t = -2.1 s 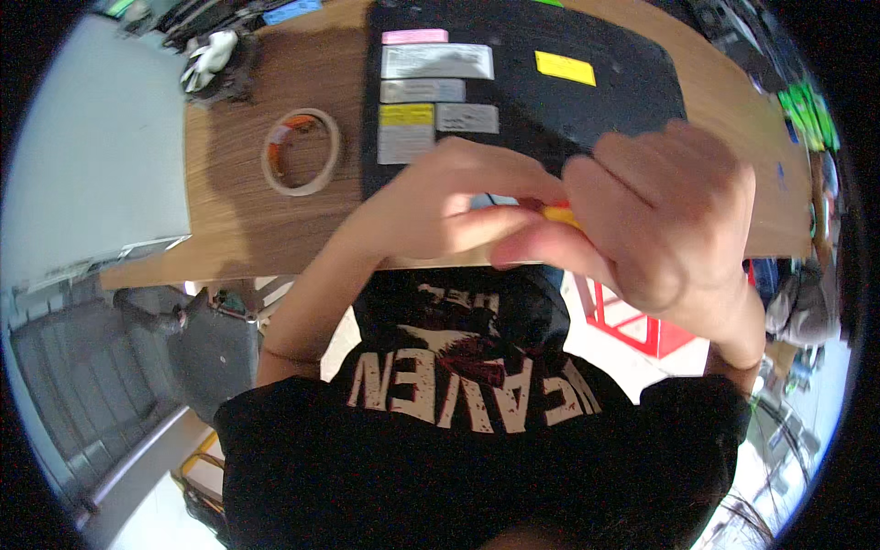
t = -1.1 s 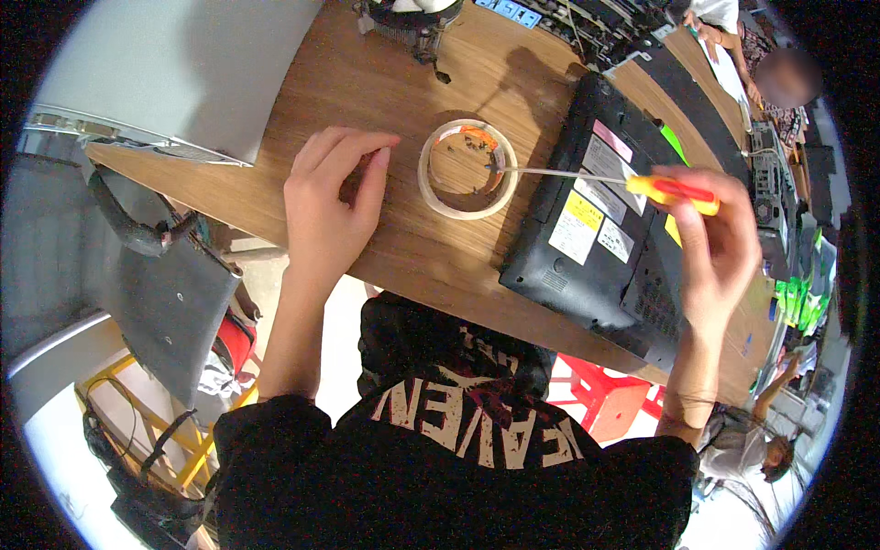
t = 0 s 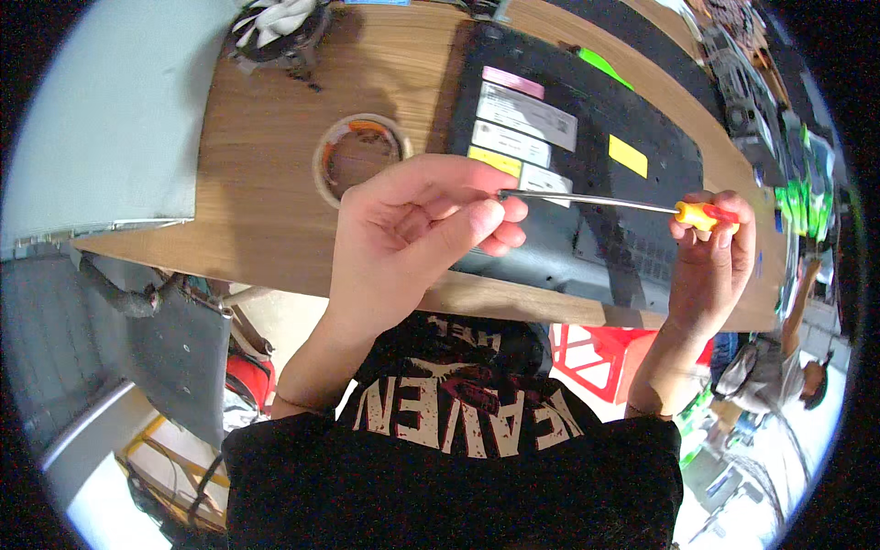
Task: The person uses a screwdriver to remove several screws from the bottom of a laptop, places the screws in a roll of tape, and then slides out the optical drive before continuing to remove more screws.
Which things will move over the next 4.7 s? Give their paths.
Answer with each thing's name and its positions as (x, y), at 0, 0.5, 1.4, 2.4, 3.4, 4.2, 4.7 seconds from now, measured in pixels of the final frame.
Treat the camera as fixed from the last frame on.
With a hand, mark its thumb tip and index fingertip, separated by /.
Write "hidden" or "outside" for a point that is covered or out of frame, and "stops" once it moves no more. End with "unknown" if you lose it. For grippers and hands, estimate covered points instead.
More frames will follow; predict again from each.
yellow and red screwdriver: (683, 212) (709, 308) (709, 344) (705, 357) (693, 369) stops
small black screw: (502, 194) (618, 265) (612, 277) (661, 304) (665, 302) (662, 300) (658, 300)
left hand: (485, 218)/(495, 174) (618, 264)/(630, 257) (628, 280)/(651, 250) (600, 278)/(611, 278) (600, 282)/(612, 284) stops
right hand: (730, 230)/(715, 192) (736, 326)/(735, 299) (724, 365)/(733, 349) (719, 375)/(731, 366) (685, 390)/(710, 386) (682, 395)/(703, 395) (692, 386)/(710, 387)

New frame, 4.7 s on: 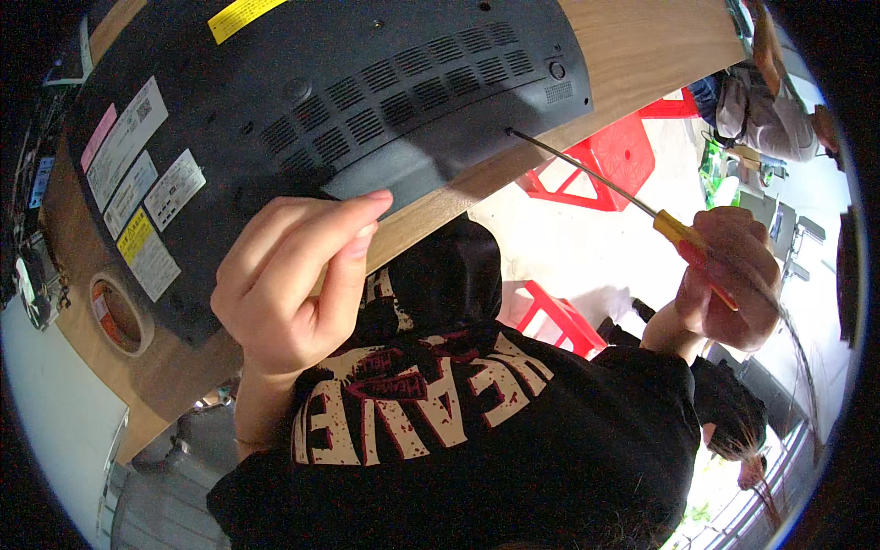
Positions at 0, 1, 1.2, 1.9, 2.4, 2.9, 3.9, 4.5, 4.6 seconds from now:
yellow and red screwdriver: (663, 223) (682, 165) (679, 166) (687, 163) (672, 184) (655, 184) (663, 154) (632, 238) (624, 244)
left hand: (344, 212)/(365, 195) (360, 209)/(378, 195) (362, 210)/(380, 195) (367, 207)/(385, 193) (489, 184)/(514, 150) (441, 181)/(468, 153) (443, 174)/(479, 149) stops
right hand: (673, 259)/(711, 260) (727, 174)/(746, 161) (730, 174)/(744, 161) (741, 168)/(749, 157) (721, 201)/(741, 191) (710, 219)/(721, 185) (732, 174)/(731, 133) (615, 304)/(677, 303) (614, 292)/(664, 309)

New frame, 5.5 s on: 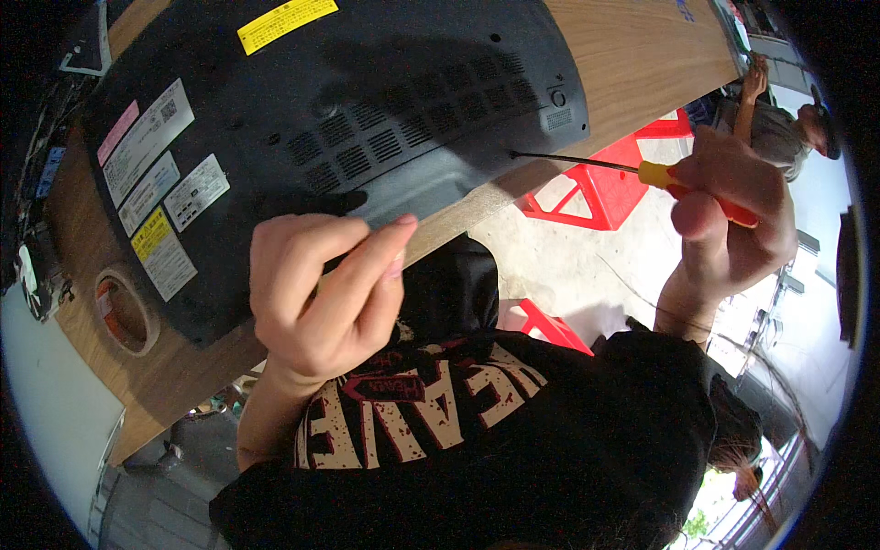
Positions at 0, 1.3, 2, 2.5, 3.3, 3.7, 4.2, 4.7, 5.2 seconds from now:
yellow and red screwdriver: (648, 172) hidden (596, 106) (636, 143) (675, 155) (692, 249) (656, 154) (92, 346) (59, 348)
left hand: (387, 246)/(401, 223) (551, 138)/(554, 115) (540, 133)/(536, 117) (565, 151)/(570, 134) (241, 237)/(245, 206) (104, 332)/(95, 311) (177, 331)/(88, 356) (142, 377)/(123, 376) (131, 359)/(101, 359)
right hand: (658, 215)/(686, 167) (689, 177)/(716, 167) (684, 166)/(701, 99) (665, 208)/(724, 159) (685, 164)/(701, 145) (739, 263)/(733, 240) (757, 165)/(706, 61) (99, 340)/(35, 340) unknown

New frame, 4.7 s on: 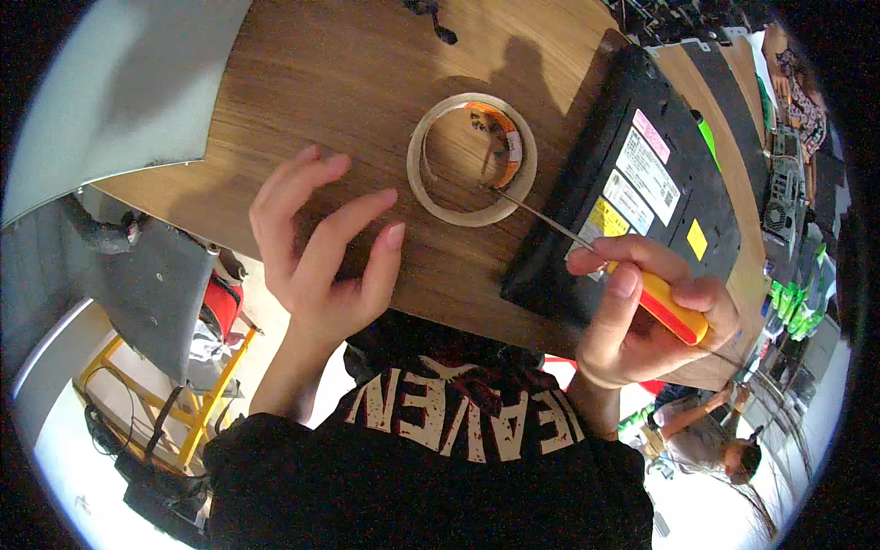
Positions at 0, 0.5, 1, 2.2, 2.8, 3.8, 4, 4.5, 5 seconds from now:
yellow and red screwdriver: (609, 264) (678, 303) (695, 376) (659, 429) (667, 420) (692, 413) (697, 407) (712, 399) (712, 408)
small black screw: (490, 187) (515, 196) (626, 324) (662, 362) (666, 361) (676, 370) hidden hidden hidden
left hand: (388, 220)/(383, 198) (458, 221)/(461, 189) (614, 340)/(637, 318) (670, 328)/(685, 303) (657, 306)/(663, 283) (667, 335)/(676, 326) (670, 393)/(693, 383) (704, 392)/(704, 384) (702, 397)/(707, 388)
right hand: (606, 265)/(685, 277) (706, 315)/(737, 305) (721, 382)/(729, 370) (670, 438)/(665, 448) (679, 423)/(675, 440) (702, 418)/(705, 425) (708, 405)/(709, 419) (719, 420)/(728, 414) (723, 415)/(720, 418)

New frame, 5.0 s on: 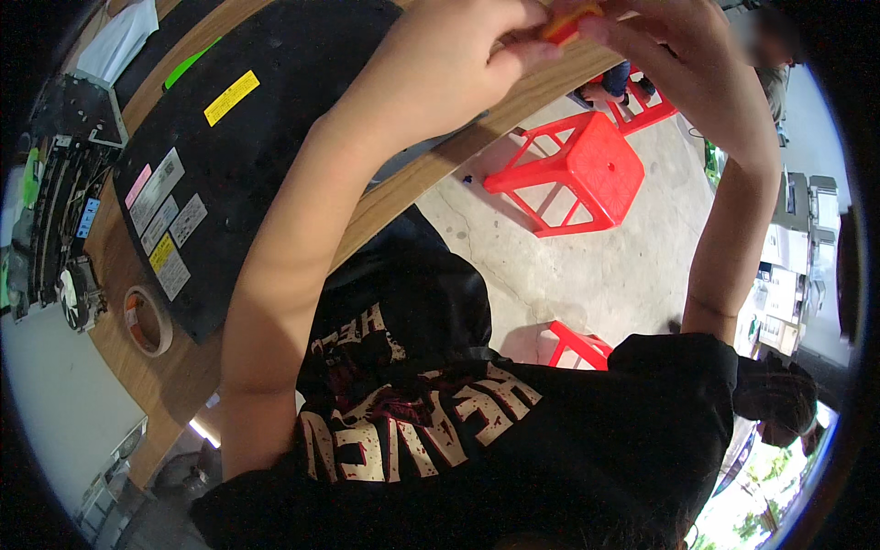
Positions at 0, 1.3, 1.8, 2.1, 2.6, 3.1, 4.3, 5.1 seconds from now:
yellow and red screwdriver: (558, 30) (570, 45) (569, 53) (589, 40) (324, 56) (125, 319) (339, 159) (433, 145)
small black screw: hidden hidden hidden hidden hidden (117, 332) (188, 273) (244, 224)
left hand: (533, 53)/(528, 37) (563, 56)/(556, 45) (561, 62)/(559, 47) (428, 28)/outside (142, 373)/(120, 370) (161, 384)/(150, 381) (147, 282)/(179, 271) (226, 226)/(240, 223)
right hand: (555, 1)/(580, 11) (582, 40)/(599, 18) (560, 19)/(588, 16) (595, 13)/(612, 9) outside (131, 325)/(116, 305) (339, 107)/(367, 97) (465, 107)/(477, 103)

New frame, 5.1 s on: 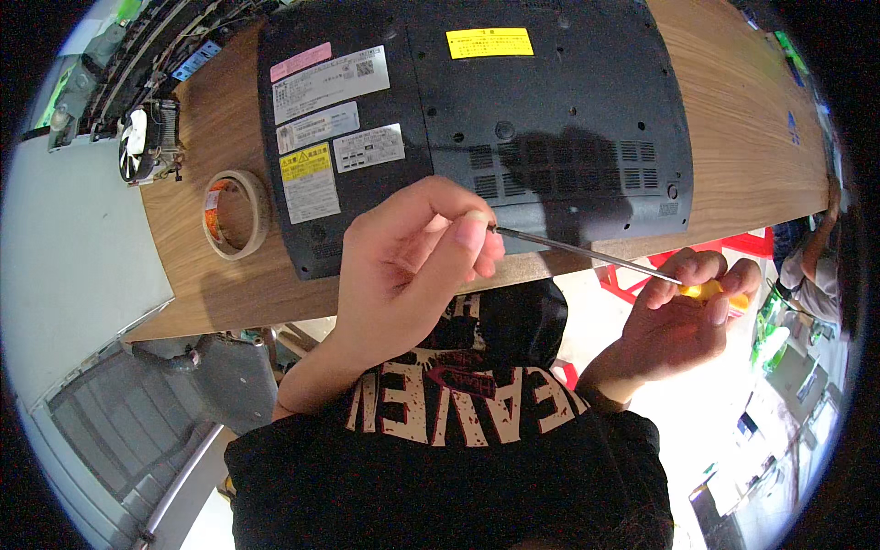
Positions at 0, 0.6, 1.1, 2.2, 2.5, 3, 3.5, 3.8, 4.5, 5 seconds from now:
yellow and red screwdriver: (689, 289) (710, 268) (727, 166) (677, 92) (667, 73) (691, 96) (657, 28) (671, 43) (673, 78) (673, 76)
black laptop: (474, 117) (474, 117) (478, 117) (469, 122) (471, 121) (468, 115) (488, 148) stops
small black screw: (494, 228) (544, 211) (594, 110) (547, 82) (539, 70) (558, 103) hidden hidden hidden hidden
left hand: (476, 222)/(491, 225) (432, 213)/(450, 223) (463, 270)/(445, 208) (467, 273)/(444, 209) (469, 272)/(443, 209) (465, 275)/(444, 212) (681, 53)/(664, 28) (653, 80)/(659, 57) (667, 111)/(691, 80) (694, 127)/(698, 90)
right hand: (736, 308)/(728, 283) (753, 275)/(741, 260) (776, 169)/(788, 157) (700, 69)/(734, 58) (705, 59)/(721, 10) (747, 74)/(752, 60) outside (736, 26)/outside (703, 42)/(741, 66) (708, 35)/(748, 53)

